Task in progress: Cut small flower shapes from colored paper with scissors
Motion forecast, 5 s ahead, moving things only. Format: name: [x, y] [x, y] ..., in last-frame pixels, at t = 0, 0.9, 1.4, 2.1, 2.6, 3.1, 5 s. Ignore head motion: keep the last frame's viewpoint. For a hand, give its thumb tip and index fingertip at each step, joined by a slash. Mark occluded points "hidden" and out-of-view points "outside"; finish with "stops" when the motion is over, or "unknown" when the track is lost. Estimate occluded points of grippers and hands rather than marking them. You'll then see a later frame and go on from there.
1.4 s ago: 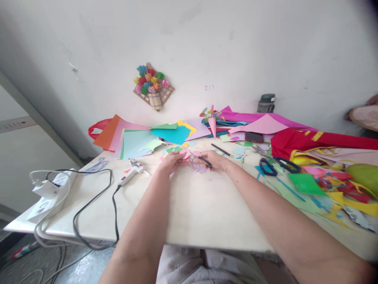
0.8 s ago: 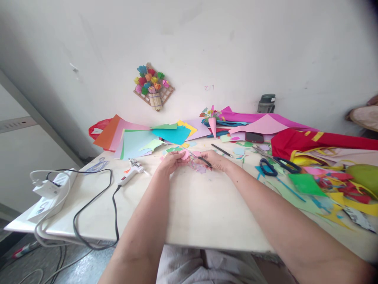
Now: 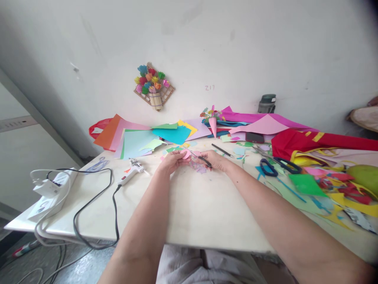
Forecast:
black-handled scissors: [201, 158] [201, 158] [202, 158] [201, 159] [201, 160] [200, 159] [212, 151]
small pink paper piece: [186, 154] [184, 156] [186, 158] [185, 157] [185, 158] [184, 158] [195, 153]
right hand: [192, 162]/[200, 164] [194, 162]/[201, 164] [193, 164]/[201, 164] [193, 164]/[202, 166] [193, 164]/[201, 166] [193, 164]/[200, 166] [204, 155]/[209, 155]

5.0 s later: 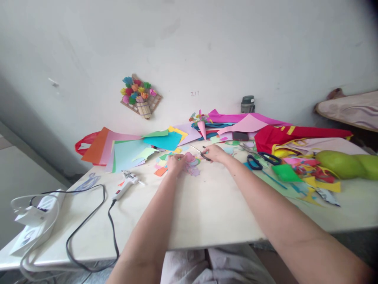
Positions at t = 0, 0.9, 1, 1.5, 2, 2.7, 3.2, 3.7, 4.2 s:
left hand: [186, 156]/[186, 158] [186, 164]/[186, 157] [188, 165]/[189, 157] [192, 173]/[194, 166] [180, 164]/[182, 161] [194, 170]/[190, 170] [186, 166]/[184, 165] [187, 167]/[185, 165] unknown
right hand: [197, 158]/[201, 157] [205, 159]/[207, 157] [206, 157]/[207, 154] [195, 163]/[189, 161] [195, 162]/[192, 160] [201, 176]/[201, 174] [200, 171]/[198, 169] [202, 172]/[200, 171] [201, 168]/[197, 167]

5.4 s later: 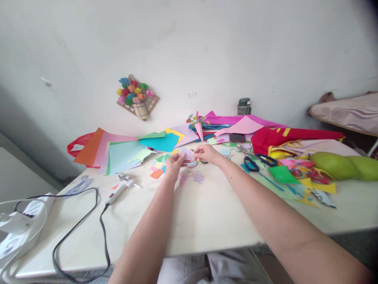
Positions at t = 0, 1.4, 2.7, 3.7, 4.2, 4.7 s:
right hand: [192, 156]/[194, 157] [200, 186]/[204, 176] [191, 161]/[195, 161] [192, 157]/[195, 160] [192, 159]/[193, 161] [192, 158]/[192, 158]

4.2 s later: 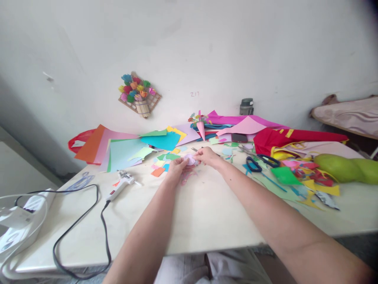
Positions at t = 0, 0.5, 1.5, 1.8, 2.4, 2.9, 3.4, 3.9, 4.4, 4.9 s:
black pen: [210, 152] [210, 152] [210, 152] [210, 152] [210, 152] [210, 152] [210, 148] [216, 140] [209, 145] [208, 146]
lilac paper flower cutouts: [191, 159] [189, 159] [172, 152] [169, 153] [189, 156] [192, 158] [192, 160] [193, 161] stops
pile of small paper scraps: [186, 177] [186, 177] [186, 177] [183, 176] [222, 169] [233, 170] hidden hidden hidden hidden
left hand: [192, 158]/[191, 161] [190, 157]/[189, 161] [174, 150]/[172, 155] [171, 151]/[170, 156] [190, 154]/[186, 159] [194, 156]/[191, 161] [194, 158]/[191, 162] stops
right hand: [193, 158]/[194, 160] [194, 157]/[194, 157] [183, 167]/[178, 167] [169, 191]/[167, 176] [215, 178]/[207, 169] [222, 156]/[223, 157] [216, 160]/[215, 156] [203, 149]/[206, 151] [198, 161]/[202, 161] [197, 163]/[201, 162]

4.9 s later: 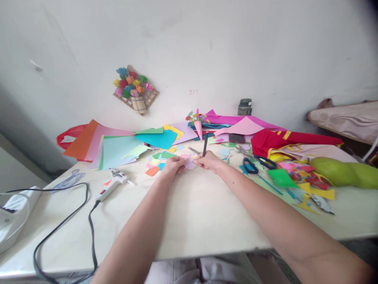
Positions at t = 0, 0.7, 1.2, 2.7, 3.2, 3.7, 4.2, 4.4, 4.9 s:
black pen: [205, 146] [207, 142] [200, 174] [205, 156] [200, 160] stops
lilac paper flower cutouts: [190, 163] [190, 164] [176, 158] [187, 169] stops
left hand: [190, 158]/[185, 164] [191, 163]/[185, 165] [175, 155]/[171, 160] [184, 166]/[185, 168] [174, 160]/[173, 154] [180, 169]/[173, 157] [180, 170]/[174, 158] unknown
right hand: [193, 163]/[197, 162] [196, 156]/[198, 160] [193, 171]/[189, 166] [190, 156]/[187, 158] [188, 160]/[186, 162] [188, 160]/[185, 160] [187, 162]/[184, 160] [187, 162]/[184, 160] [190, 160]/[187, 159]

